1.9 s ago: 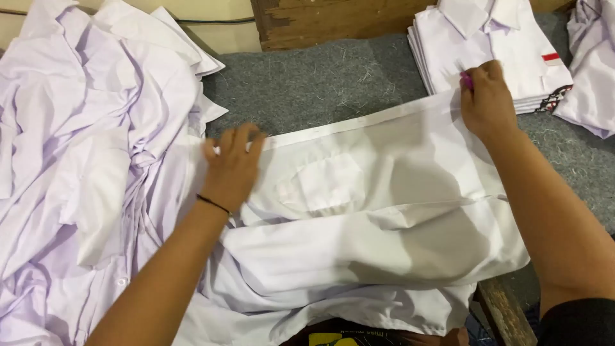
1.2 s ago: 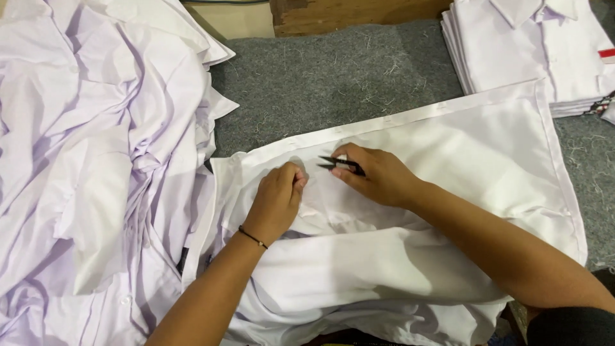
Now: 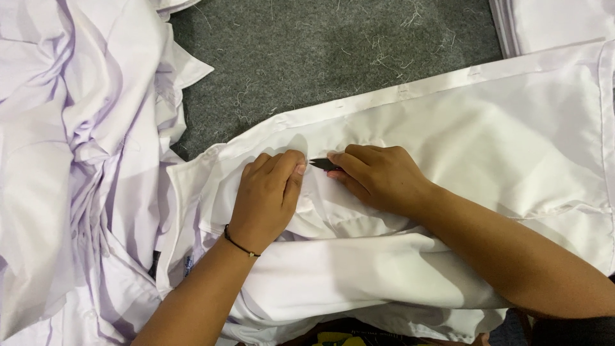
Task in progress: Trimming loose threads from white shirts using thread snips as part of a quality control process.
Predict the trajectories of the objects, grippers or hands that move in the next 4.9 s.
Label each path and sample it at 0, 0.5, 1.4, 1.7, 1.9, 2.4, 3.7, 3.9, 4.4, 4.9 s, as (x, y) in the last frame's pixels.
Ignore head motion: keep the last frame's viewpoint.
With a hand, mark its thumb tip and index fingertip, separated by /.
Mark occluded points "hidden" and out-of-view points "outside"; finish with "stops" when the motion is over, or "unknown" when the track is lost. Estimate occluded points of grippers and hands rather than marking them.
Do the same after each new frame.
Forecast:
pink and black thread snips: (330, 164) (334, 165) (306, 180) (315, 163) (321, 157) (323, 163) (308, 182) (309, 182) (325, 144) (334, 128)
left hand: (303, 165)/(302, 171) (276, 150)/(278, 153) (270, 145)/(270, 152) (266, 145)/(265, 148) (247, 119)/(250, 117) (277, 189)/(275, 176) (274, 178)/(276, 187) (275, 177)/(277, 185) (214, 84)/(229, 107) (327, 237)/(333, 222)
right hand: (334, 169)/(334, 160) (335, 172)/(336, 159) (300, 181)/(303, 175) (307, 163)/(306, 159) (316, 157)/(311, 156) (316, 165)/(310, 159) (301, 184)/(300, 176) (301, 182)/(301, 177) (328, 145)/(318, 139) (348, 128)/(330, 125)

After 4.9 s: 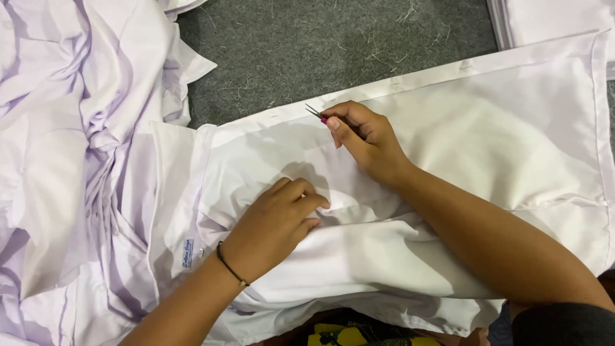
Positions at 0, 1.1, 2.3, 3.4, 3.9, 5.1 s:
white shirt: (380, 211) (380, 211) (380, 211) (381, 218) (378, 225) (388, 222)
pink and black thread snips: (322, 117) (343, 185) (366, 94) (474, 216) (502, 231) (554, 232)
left hand: (317, 222)/(323, 208) (301, 187)/(305, 193) (252, 80)/(261, 82) (335, 286)/(361, 266) (352, 305)/(356, 285) (239, 92)/(220, 40)
right hand: (335, 116)/(319, 114) (339, 199)/(323, 196) (375, 94)/(359, 90) (457, 238)/(473, 220) (488, 242)/(492, 231) (523, 233)/(529, 230)

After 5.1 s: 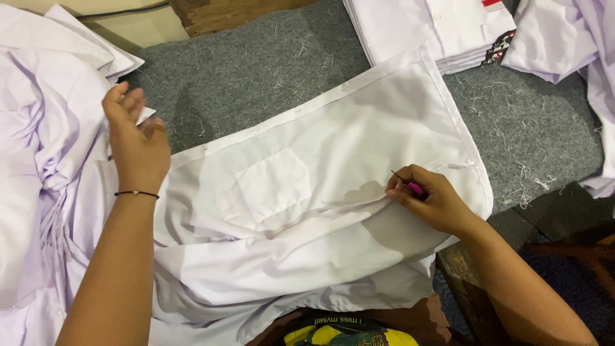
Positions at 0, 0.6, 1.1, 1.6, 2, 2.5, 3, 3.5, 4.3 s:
white shirt: (307, 211) (305, 213) (279, 225) (279, 221) (283, 214) (289, 205) stops
pink and black thread snips: (411, 186) (501, 143) (469, 183) (454, 165) (435, 157) (471, 142) (469, 160) (443, 163) (471, 162)
left hand: (154, 123)/(128, 88) (271, 258)/(263, 240) (189, 263)/(193, 261) (342, 218)/(342, 201) (414, 185)/(411, 163) (432, 176)/(432, 158) (425, 156)/(424, 158) (426, 154)/(424, 157) (405, 130)/(403, 137)
right hand: (393, 193)/(397, 190) (466, 150)/(493, 153) (448, 202)/(459, 197) (434, 175)/(434, 167) (428, 171)/(430, 157) (441, 157)/(462, 152) (459, 157)/(453, 158) (441, 170)/(446, 162) (461, 157)/(457, 156)

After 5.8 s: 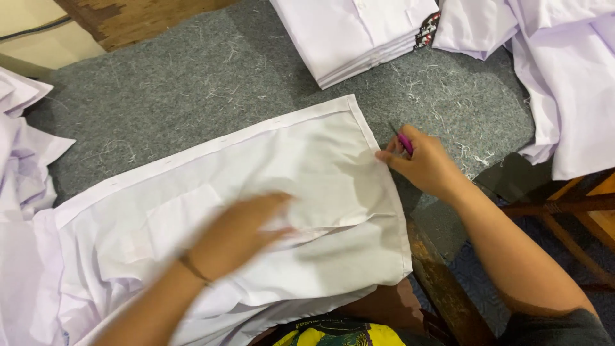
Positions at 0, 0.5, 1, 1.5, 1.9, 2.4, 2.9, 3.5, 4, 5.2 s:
white shirt: (226, 240) (229, 247) (193, 192) (210, 207) (205, 203) (214, 205) (218, 208) (222, 196) (221, 189) (221, 189)
pink and black thread snips: (403, 140) (391, 108) outside (311, 167) (363, 176) (421, 179) (421, 170) (316, 143) (311, 107) (342, 134)
left hand: (291, 232)/(294, 200) (73, 219)/(63, 209) (6, 151)/outside (189, 254)/(188, 222) (202, 292)/(182, 268) (161, 315)/(159, 323) (210, 321)/(205, 299) (294, 162)/(292, 146) (296, 137)/(296, 136) (322, 163)/(320, 131)
right hand: (379, 154)/(400, 157) (366, 127)/(385, 123) (366, 6)/outside (298, 186)/(300, 173) (340, 193)/(362, 191) (398, 195)/(412, 194) (394, 175)/(419, 181) (314, 151)/(314, 147) (304, 120)/(305, 122) (340, 140)/(336, 132)

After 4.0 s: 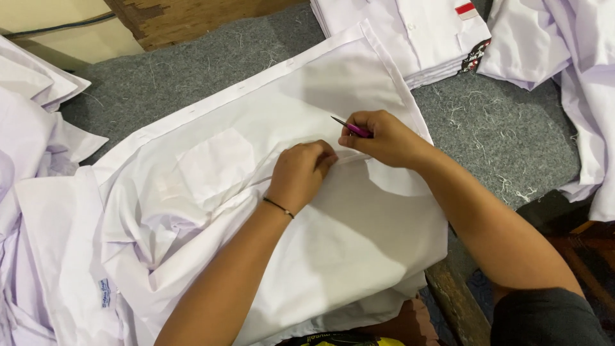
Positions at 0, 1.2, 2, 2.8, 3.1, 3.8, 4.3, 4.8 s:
pink and black thread snips: (355, 129) (382, 158) (502, 124) (357, 201) (406, 177) (434, 180) (314, 210) (432, 165)
left hand: (335, 158)/(333, 156) (361, 188)/(359, 153) (359, 208)/(355, 152) (319, 171)/(334, 140) (319, 168)/(334, 142) (321, 164)/(334, 141) (305, 151)/(319, 135) (309, 154)/(323, 138)
right hand: (346, 142)/(346, 143) (379, 164)/(376, 155) (475, 122)/(486, 114) (360, 204)/(350, 197) (405, 185)/(391, 168) (411, 179)/(408, 164) (319, 211)/(307, 204) (418, 170)/(411, 158)

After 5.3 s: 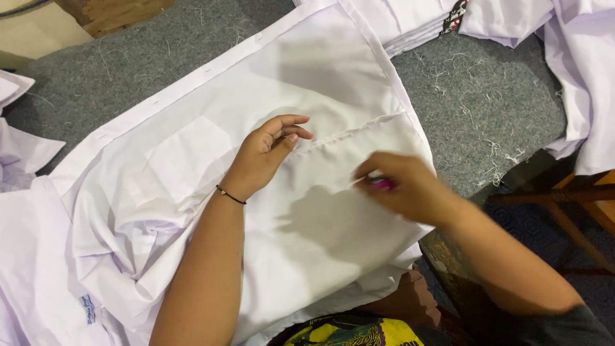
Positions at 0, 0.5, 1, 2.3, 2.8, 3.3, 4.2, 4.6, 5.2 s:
pink and black thread snips: (379, 182) (298, 196) (292, 184) (486, 114) (475, 137) (392, 217) (489, 133) (404, 212) (426, 185)
left hand: (295, 138)/(307, 120) (290, 136)/(303, 117) (259, 119)/(266, 99) (279, 125)/(287, 113) (280, 127)/(289, 114) (281, 129)/(289, 115) (283, 128)/(292, 117) stops
right hand: (364, 190)/(356, 175) (305, 200)/(301, 193) (290, 188)/(289, 182) (459, 114)/(470, 117) (437, 141)/(446, 141) (388, 223)/(377, 212) (465, 123)/(489, 145) (395, 221)/(384, 210) (420, 189)/(406, 183)

